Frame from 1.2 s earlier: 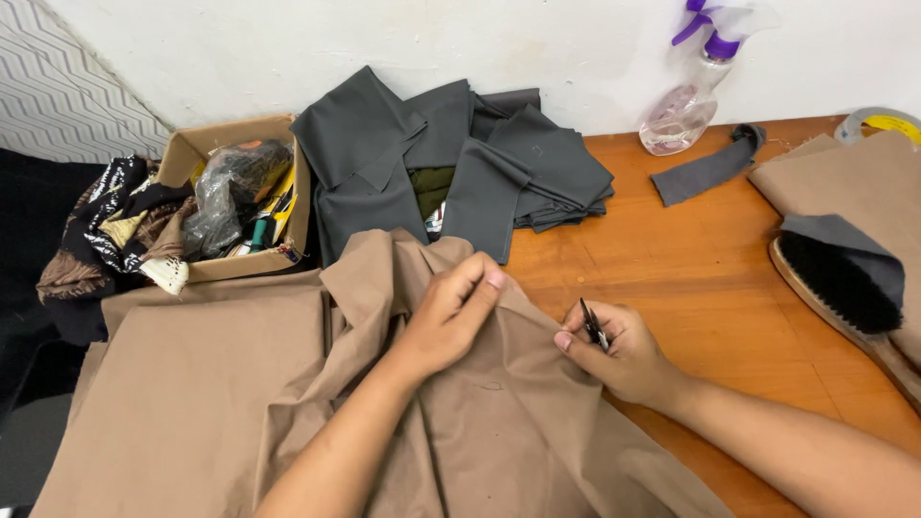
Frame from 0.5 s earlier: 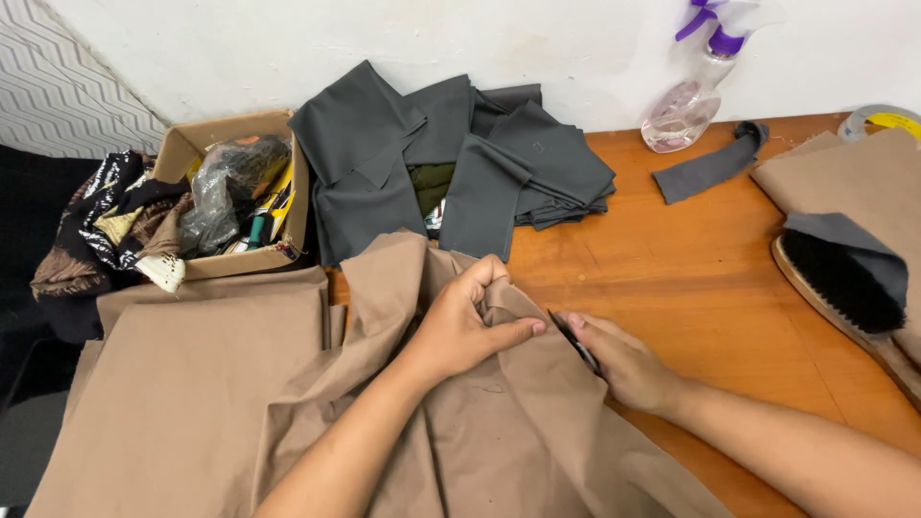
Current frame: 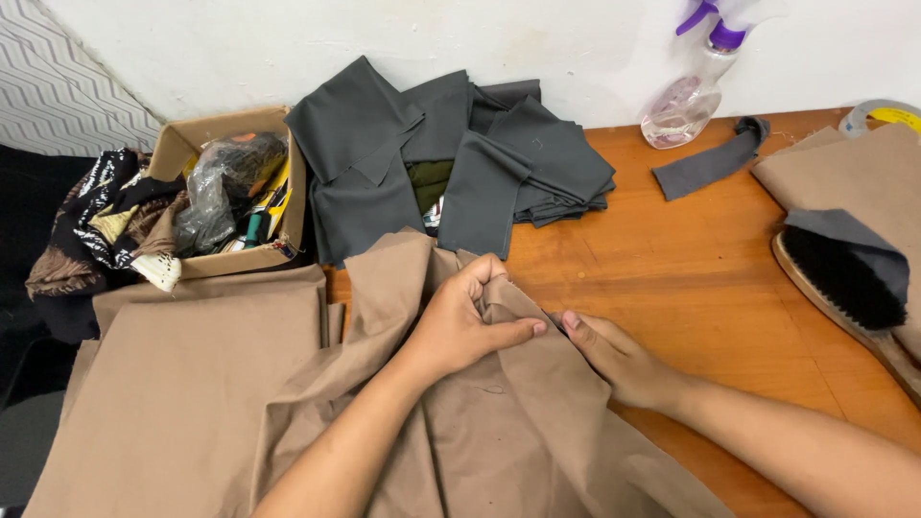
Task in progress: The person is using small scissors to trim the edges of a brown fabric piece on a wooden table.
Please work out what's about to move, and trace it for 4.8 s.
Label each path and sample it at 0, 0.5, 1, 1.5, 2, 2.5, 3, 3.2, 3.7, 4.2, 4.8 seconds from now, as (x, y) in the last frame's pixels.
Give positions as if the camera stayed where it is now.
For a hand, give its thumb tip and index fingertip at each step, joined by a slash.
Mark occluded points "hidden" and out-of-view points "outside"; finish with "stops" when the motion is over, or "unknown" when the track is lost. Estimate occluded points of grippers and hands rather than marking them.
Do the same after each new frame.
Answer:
right hand: (561, 308)/(545, 363) (561, 307)/(549, 356) (563, 313)/(541, 358) (567, 312)/(543, 351) (564, 311)/(528, 349) (565, 310)/(542, 357) (565, 309)/(539, 354) (565, 304)/(536, 353) (566, 310)/(534, 338) stops

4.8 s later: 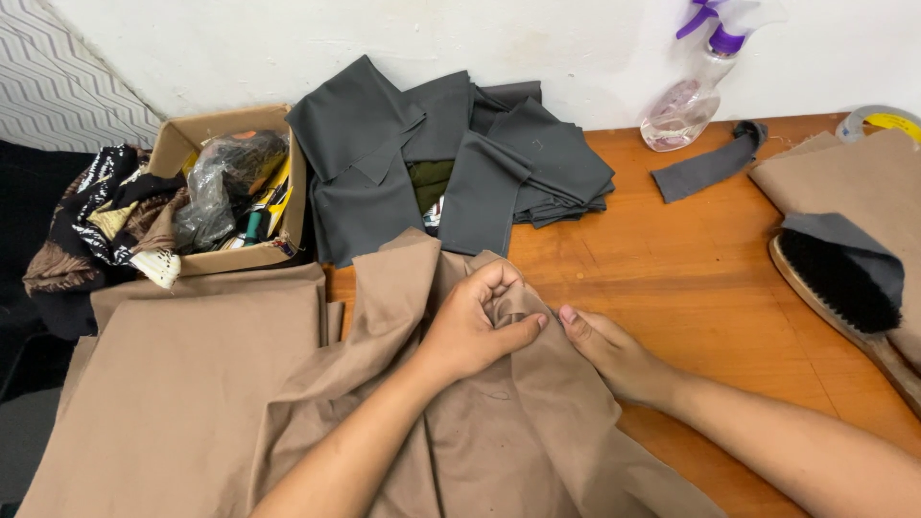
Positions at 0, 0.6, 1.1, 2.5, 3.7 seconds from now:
right hand: (567, 309)/(532, 344) (566, 309)/(532, 346) (567, 306)/(532, 345) (566, 309)/(534, 347) (548, 326)/(537, 314)

